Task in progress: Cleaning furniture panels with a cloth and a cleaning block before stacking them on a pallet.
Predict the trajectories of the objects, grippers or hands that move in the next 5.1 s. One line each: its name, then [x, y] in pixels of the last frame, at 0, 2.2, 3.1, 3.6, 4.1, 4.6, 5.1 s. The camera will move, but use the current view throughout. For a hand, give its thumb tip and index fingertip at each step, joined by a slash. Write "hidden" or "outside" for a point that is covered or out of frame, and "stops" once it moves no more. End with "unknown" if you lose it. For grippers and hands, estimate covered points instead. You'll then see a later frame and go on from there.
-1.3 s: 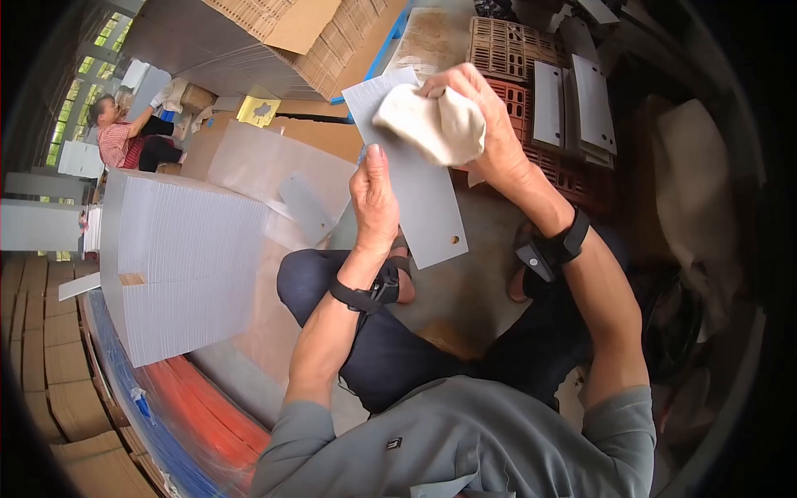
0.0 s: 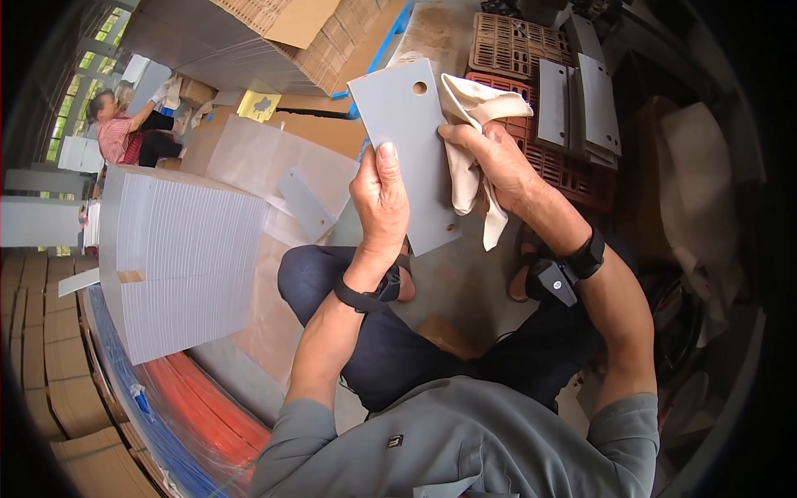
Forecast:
cream cleaning cloth: [476, 137] [478, 45] [497, 145] [460, 122] [412, 210] [425, 267] [435, 261]
gray two-hole panel: [408, 156] [437, 202] [381, 169] [393, 171] [381, 174] [307, 191] [304, 203]
left hand: [385, 146]/[398, 142] [397, 166]/[457, 170] [331, 143]/[393, 121] [345, 140]/[404, 124] [347, 153]/[388, 139] [304, 172]/[292, 186] [309, 194]/[283, 209]
right hand: [447, 136]/[436, 133] [476, 74]/[483, 53] [493, 161]/[489, 137] [453, 96]/[452, 53] [388, 223]/[361, 187] [435, 276]/[421, 262] [462, 264]/[458, 256]

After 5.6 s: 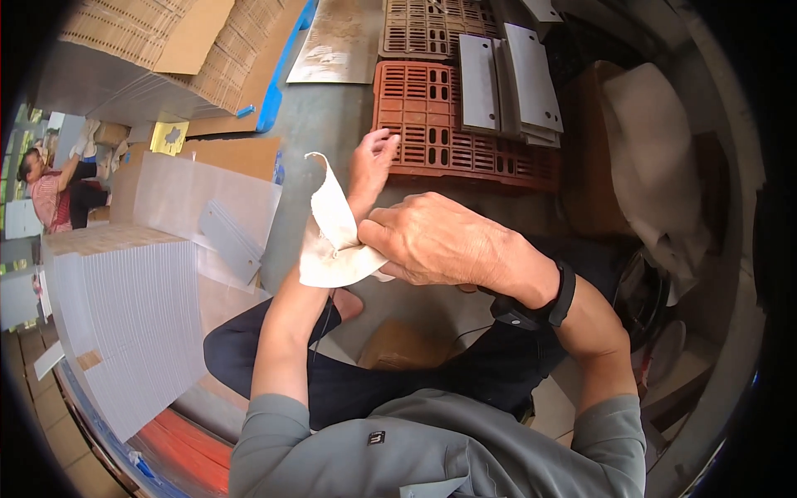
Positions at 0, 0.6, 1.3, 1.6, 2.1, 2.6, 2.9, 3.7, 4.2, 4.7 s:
cream cleaning cloth: [334, 239] [377, 193] [442, 76] [466, 105] [398, 240] [383, 262] [373, 262] [376, 253] [363, 177] [361, 279]
gray two-hole panel: [478, 82] [471, 83] [434, 190] [348, 216] [318, 213] [309, 241] [308, 242] [310, 235] [279, 227] [195, 225]
left hand: [394, 139]/[380, 133] [456, 113]/[444, 119] [385, 250]/[385, 239] [329, 291]/[329, 279] [293, 284]/[309, 256] [271, 245]/[326, 202] [280, 250]/[326, 201] [281, 241]/[329, 198] [245, 230]/[313, 191] [166, 232]/[234, 170]
right hand: [389, 263]/[397, 239] [431, 219]/[444, 196] [462, 60]/[469, 58] [461, 66]/[465, 60] [328, 180]/[314, 164] [303, 209]/[300, 177] [290, 209]/[298, 175] [316, 210]/[311, 162] [341, 125]/[347, 108] [371, 315]/[370, 305]

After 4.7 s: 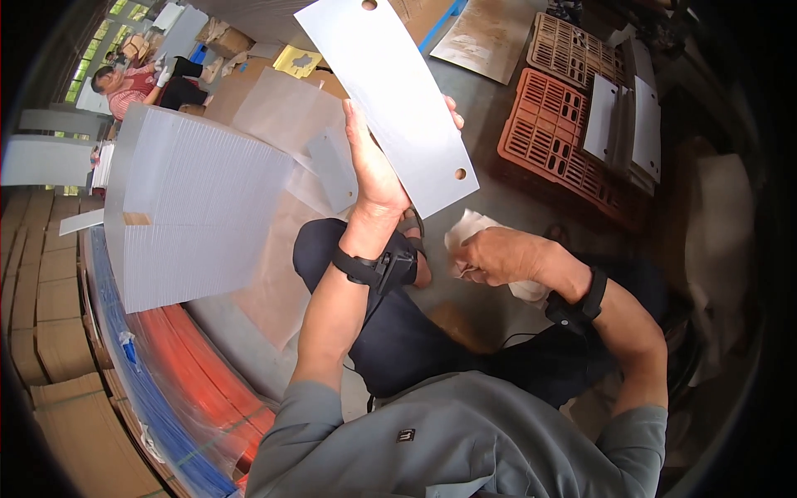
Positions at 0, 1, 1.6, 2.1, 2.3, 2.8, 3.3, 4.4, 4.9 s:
cream cleaning cloth: [473, 237] [498, 143] [485, 167] [513, 214] [462, 252] [565, 99] [477, 122] [485, 242] [415, 142]
gray two-hole panel: [391, 102] [497, 196] [441, 128] [394, 129] [429, 151] [480, 169] [454, 179] [357, 125] [386, 106]
left hand: [340, 102]/[430, 84] [466, 157]/[517, 175] [399, 116]/[455, 109] [385, 128]/[414, 121] [445, 162]/[464, 158] [483, 187]/[492, 218] [468, 172]/[485, 204] [306, 119]/[372, 85] [340, 95]/[405, 79]
right hand: [469, 273]/[471, 263] [472, 90]/[479, 59] [469, 183]/[470, 162] [516, 194]/[505, 168] [445, 223]/[433, 183] [588, 48]/[577, 52] [471, 89]/[499, 46] [486, 219]/[492, 204] [410, 194]/[415, 171]

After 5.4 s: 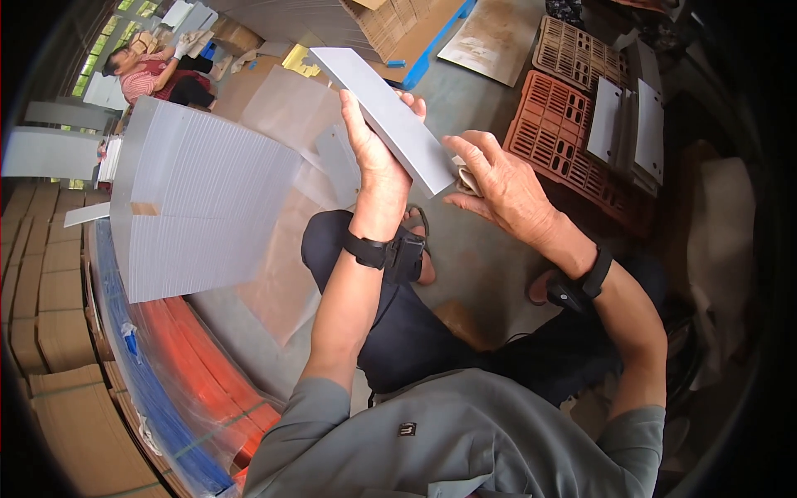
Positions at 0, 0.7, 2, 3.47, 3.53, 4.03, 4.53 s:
cream cleaning cloth: [468, 178] [485, 216] [504, 221] [478, 90] [459, 81] [490, 238] [499, 252]
gray two-hole panel: [386, 118] [391, 107] [407, 98] [344, 116] [348, 115] [315, 142] [341, 174]
left hand: [338, 93]/[386, 87] [345, 100]/[364, 84] [390, 111]/[403, 99] [305, 105]/[321, 92] [310, 103]/[328, 91] [287, 137]/[302, 132] [323, 167]/[323, 168]
right hand: [455, 201]/[455, 145] [469, 156]/[464, 150] [469, 162]/[473, 183] [483, 83]/[481, 71] [465, 49]/[465, 37] [492, 229]/[474, 216] [503, 247]/[491, 231]

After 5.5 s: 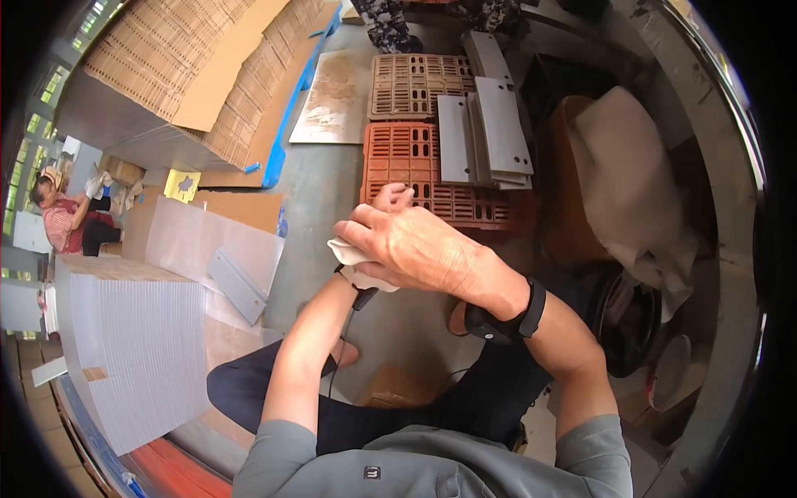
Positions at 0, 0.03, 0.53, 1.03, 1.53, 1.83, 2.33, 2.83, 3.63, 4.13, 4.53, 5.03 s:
cream cleaning cloth: [357, 264] [351, 263] [396, 229] [412, 199] [402, 152] [363, 179] [325, 157] [297, 292] [467, 335] [497, 325] [524, 345] [522, 333]
gray two-hole panel: [453, 138] [453, 138] [453, 138] [438, 138] [422, 248] [389, 290] [356, 326] [276, 278] [400, 231] [473, 290] [518, 319] [509, 312]
left hand: [399, 192]/[393, 188] [405, 186]/[398, 183] [432, 175]/[420, 174] [404, 170]/[408, 171] [372, 278]/[376, 260] [344, 317]/[352, 294] [304, 301]/[376, 294] [242, 262]/[294, 232] [353, 209]/[423, 205] [441, 264]/[491, 264] [503, 293]/[527, 308] [492, 283]/[520, 293]
right hand: [360, 272]/[347, 239] [359, 271]/[344, 235] [405, 241]/[406, 211] [410, 204]/[406, 166] [410, 143]/[420, 128] [371, 165]/[387, 150] [348, 153]/[353, 115] [315, 313]/[292, 290] [464, 333]/[480, 309] [510, 315]/[501, 302] [555, 328]/[535, 306] [542, 324]/[537, 297]

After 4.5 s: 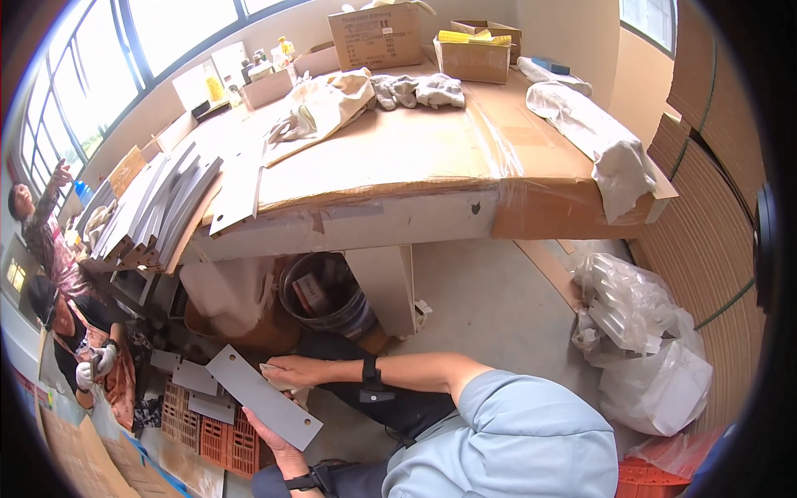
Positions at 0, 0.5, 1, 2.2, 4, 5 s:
cream cleaning cloth: [291, 390] [285, 391] [246, 398] [213, 425] [189, 467] hidden
gray two-hole panel: [263, 398] [261, 403] [228, 424] [187, 441] [153, 464] hidden
blue cleaning block: [549, 65] [549, 65] [549, 65] [549, 65] [324, 42] [178, 115]
left hand: [241, 409]/[267, 388] [239, 413]/[258, 392] [215, 438]/[227, 416] [164, 433]/[192, 428] [134, 465]/[177, 483] unknown
right hand: [264, 375]/[268, 381] [266, 383]/[265, 379] [306, 380]/[301, 364] [421, 254]/[432, 272] [333, 56]/[340, 24] [185, 100]/[179, 125]

